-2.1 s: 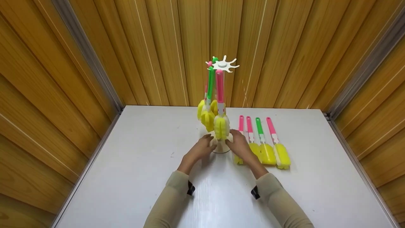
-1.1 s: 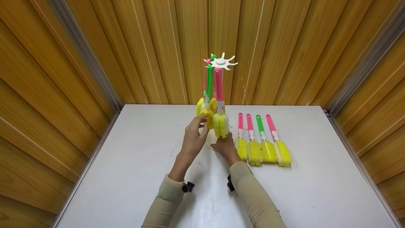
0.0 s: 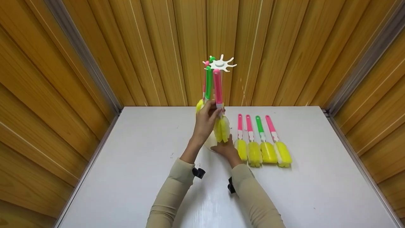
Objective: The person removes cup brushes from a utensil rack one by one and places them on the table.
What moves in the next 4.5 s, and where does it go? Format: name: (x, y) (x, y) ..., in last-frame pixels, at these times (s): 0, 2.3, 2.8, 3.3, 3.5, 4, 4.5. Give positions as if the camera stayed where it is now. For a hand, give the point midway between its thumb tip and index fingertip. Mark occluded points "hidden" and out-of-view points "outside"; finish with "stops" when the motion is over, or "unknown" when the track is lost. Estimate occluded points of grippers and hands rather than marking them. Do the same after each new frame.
pink-handled sponge cup brush: (220, 108) (214, 118) (213, 117) (208, 120) (203, 121) (193, 126) (189, 128)
left hand: (224, 107) (219, 118) (217, 117) (212, 119) (208, 121) (197, 125) (193, 127)

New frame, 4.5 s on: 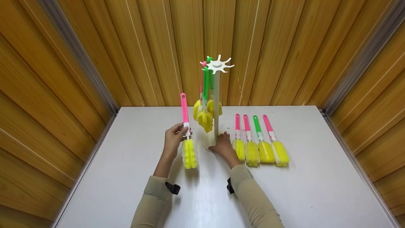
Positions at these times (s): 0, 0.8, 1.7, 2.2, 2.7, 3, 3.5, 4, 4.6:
pink-handled sponge cup brush: (187, 128) (189, 134) (199, 132) (198, 133) (199, 133) (199, 133) (199, 133) (199, 134) (198, 141)
left hand: (191, 128) (192, 133) (200, 133) (200, 134) (200, 135) (200, 135) (202, 135) (200, 136) (193, 130)

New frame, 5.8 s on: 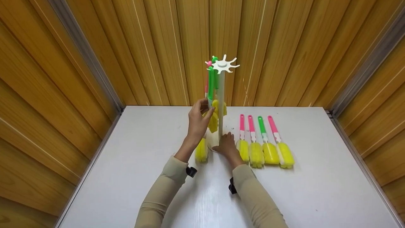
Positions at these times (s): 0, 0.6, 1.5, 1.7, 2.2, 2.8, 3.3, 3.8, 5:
green-handled sponge cup brush: (210, 103) (209, 105) (207, 108) (205, 109) (205, 107) (204, 107) (202, 106) (195, 106) (185, 116)
left hand: (216, 106) (214, 108) (211, 113) (210, 114) (210, 112) (208, 112) (207, 111) (200, 111) (190, 119)

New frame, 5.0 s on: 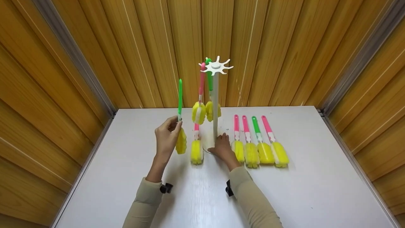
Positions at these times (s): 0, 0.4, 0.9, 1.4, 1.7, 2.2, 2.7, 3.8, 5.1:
green-handled sponge cup brush: (180, 118) (178, 123) (175, 126) (174, 127) (172, 127) (172, 128) (173, 131) (180, 133) (186, 136)
left hand: (184, 122) (182, 127) (180, 128) (179, 129) (177, 129) (176, 130) (177, 134) (182, 134) (187, 138)

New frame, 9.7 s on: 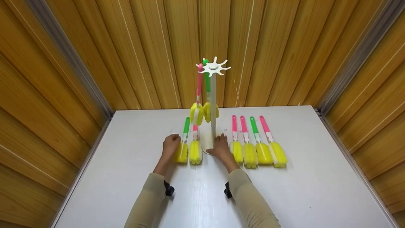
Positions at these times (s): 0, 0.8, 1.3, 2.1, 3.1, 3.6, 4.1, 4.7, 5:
green-handled sponge cup brush: (185, 138) (183, 147) stops
pink-handled sponge cup brush: (199, 98) (199, 98) (199, 98) (198, 103) (199, 107) (196, 105) (194, 109) (190, 113) (186, 116)
left hand: (183, 138) (199, 107) (203, 96) (202, 104) (202, 111) (199, 108) (197, 112) (194, 116) (190, 119)

